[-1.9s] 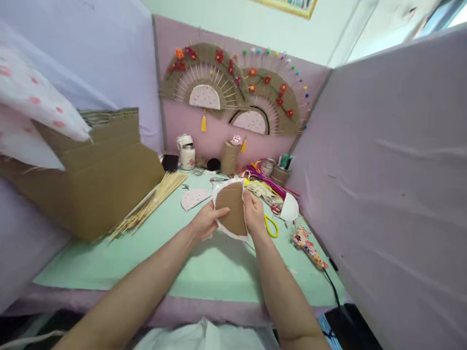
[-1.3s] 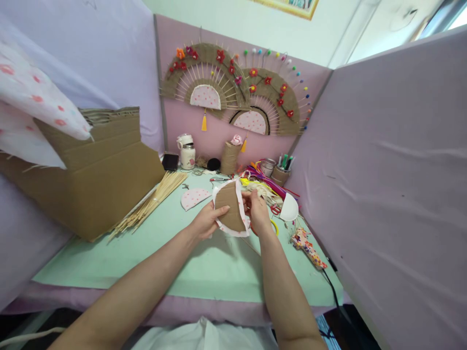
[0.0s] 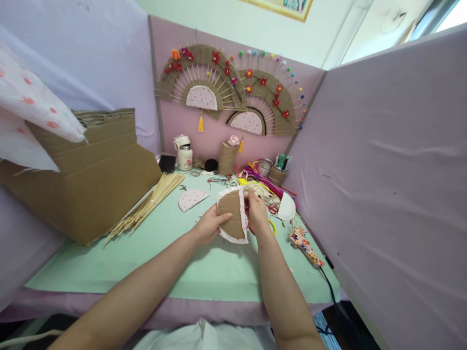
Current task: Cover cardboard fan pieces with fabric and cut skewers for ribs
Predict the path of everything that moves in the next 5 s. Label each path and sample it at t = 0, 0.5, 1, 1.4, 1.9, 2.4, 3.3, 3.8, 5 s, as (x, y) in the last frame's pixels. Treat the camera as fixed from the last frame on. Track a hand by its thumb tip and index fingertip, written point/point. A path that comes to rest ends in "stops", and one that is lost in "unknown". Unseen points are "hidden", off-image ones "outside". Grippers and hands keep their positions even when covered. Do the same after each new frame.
fabric-edged cardboard semicircle: (233, 214) (229, 209) (225, 204) (225, 204) (217, 200) (214, 197) (211, 191) (212, 191) (222, 197)
left hand: (235, 215)/(233, 204) (230, 209)/(229, 200) (228, 207)/(224, 196) (226, 205)/(222, 196) (222, 202)/(214, 191) (217, 198)/(209, 188) (221, 201)/(215, 190) (220, 201)/(217, 190) (231, 210)/(229, 202)
right hand: (250, 189)/(238, 199) (249, 190)/(234, 201) (238, 194)/(234, 208) (241, 193)/(231, 209) (230, 200)/(231, 210) (227, 202)/(228, 212) (229, 203)/(230, 208) (229, 201)/(231, 209) (235, 196)/(234, 206)

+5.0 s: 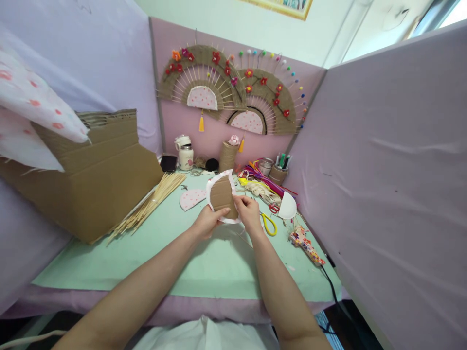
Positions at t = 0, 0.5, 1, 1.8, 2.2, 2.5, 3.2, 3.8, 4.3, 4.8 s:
fabric-edged cardboard semicircle: (223, 196) (229, 203) (232, 207) (233, 209) (230, 207) (225, 203) (214, 190) (200, 182) stops
left hand: (232, 209)/(230, 201) (235, 217)/(233, 208) (236, 220)/(236, 212) (236, 225)/(237, 215) (234, 220)/(234, 210) (231, 214)/(230, 205) (223, 202)/(220, 193) (209, 192)/(205, 182) stops
right hand: (236, 195)/(235, 205) (241, 192)/(236, 201) (244, 191)/(240, 202) (251, 189)/(241, 195) (245, 191)/(240, 197) (238, 195)/(235, 199) (229, 201)/(229, 207) (247, 210)/(249, 209) (260, 225)/(264, 223) (257, 218)/(264, 220)

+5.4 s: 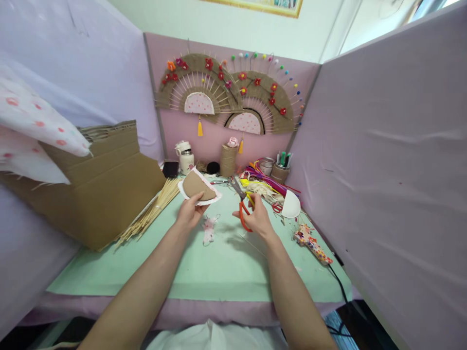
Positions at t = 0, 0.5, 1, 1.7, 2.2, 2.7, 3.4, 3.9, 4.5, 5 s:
fabric-edged cardboard semicircle: (198, 187) (196, 187) (199, 191) (203, 196) (203, 199) (203, 201) (202, 196) (205, 192) (213, 201) (214, 202)
red and yellow scissors: (244, 200) (229, 206) (227, 207) (225, 210) (222, 211) (213, 213) (230, 203) (236, 202) (250, 197) (253, 198)
left hand: (203, 193)/(202, 186) (202, 193)/(201, 188) (203, 195)/(203, 191) (205, 199)/(205, 196) (206, 201)/(204, 198) (205, 202)/(202, 199) (204, 199)/(204, 193) (209, 197)/(209, 191) (215, 204)/(216, 199) (214, 205)/(215, 199)
right hand: (236, 209)/(247, 197) (233, 213)/(241, 201) (232, 215)/(239, 202) (232, 216)/(238, 205) (232, 215)/(238, 205) (233, 214)/(238, 210) (242, 204)/(253, 205) (239, 207)/(250, 204) (240, 206)/(251, 197) (242, 206)/(251, 200)

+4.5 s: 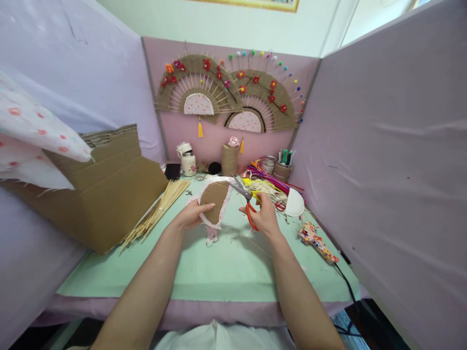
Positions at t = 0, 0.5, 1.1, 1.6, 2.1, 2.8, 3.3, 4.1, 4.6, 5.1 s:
fabric-edged cardboard semicircle: (215, 201) (216, 203) (214, 205) (214, 204) (215, 201) (233, 215) (233, 217) (233, 218) (229, 219) (227, 220)
red and yellow scissors: (248, 198) (248, 199) (248, 201) (250, 203) (259, 209) hidden hidden hidden (277, 221) (277, 221)
left hand: (217, 205)/(218, 199) (216, 205)/(217, 200) (214, 206)/(216, 199) (214, 206)/(216, 200) (214, 207)/(216, 199) (231, 222)/(233, 214) (231, 222)/(232, 216) (233, 223)/(233, 217) (232, 221)/(233, 215) (229, 220)/(232, 215)
right hand: (243, 206)/(253, 196) (244, 206)/(253, 200) (244, 206)/(254, 206) (244, 208)/(256, 210) (261, 215)/(264, 212) (250, 201)/(244, 202) (252, 201)/(249, 203) (258, 195)/(245, 202) (246, 204)/(240, 196) (242, 210)/(236, 199)

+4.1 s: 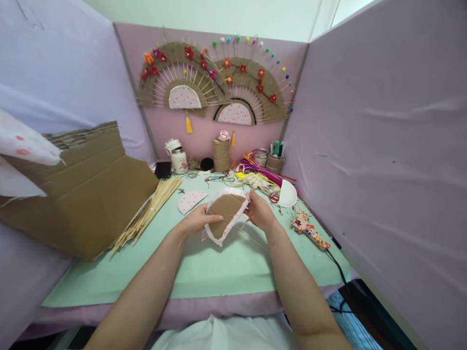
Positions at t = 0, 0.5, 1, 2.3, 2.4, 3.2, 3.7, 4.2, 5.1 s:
fabric-edged cardboard semicircle: (225, 214) (222, 215) (220, 217) (220, 222) (219, 221) (227, 190) (211, 187) (204, 186) (203, 185)
left hand: (225, 219)/(225, 213) (224, 217)/(226, 211) (221, 216)/(225, 211) (222, 206)/(219, 212) (221, 205)/(219, 212) (209, 192)/(219, 194) (213, 195)/(219, 195) (205, 192)/(210, 190) (206, 193)/(209, 191)
right hand: (249, 189)/(237, 197) (237, 199)/(232, 191) (233, 206)/(228, 195) (234, 201)/(233, 206) (232, 202)/(232, 205) (242, 194)/(246, 195) (228, 201)/(229, 204) (243, 192)/(242, 202) (272, 207)/(272, 204)

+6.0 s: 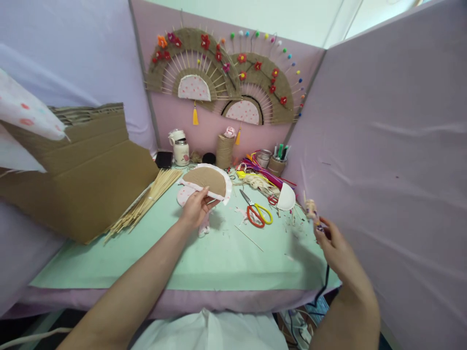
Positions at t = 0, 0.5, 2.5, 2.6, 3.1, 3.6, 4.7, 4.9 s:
floral hot glue gun: (314, 217) (290, 218) (247, 221) stops
left hand: (209, 187)/(211, 189) (211, 188)/(212, 190) (218, 193)/(214, 194) (218, 193)/(213, 194) (219, 193)/(214, 196) stops
right hand: (313, 228)/(313, 219) (282, 220)/(286, 222) (242, 227)/(241, 222) (240, 227)/(239, 222) (238, 229)/(235, 222) (238, 230)/(236, 225) stops

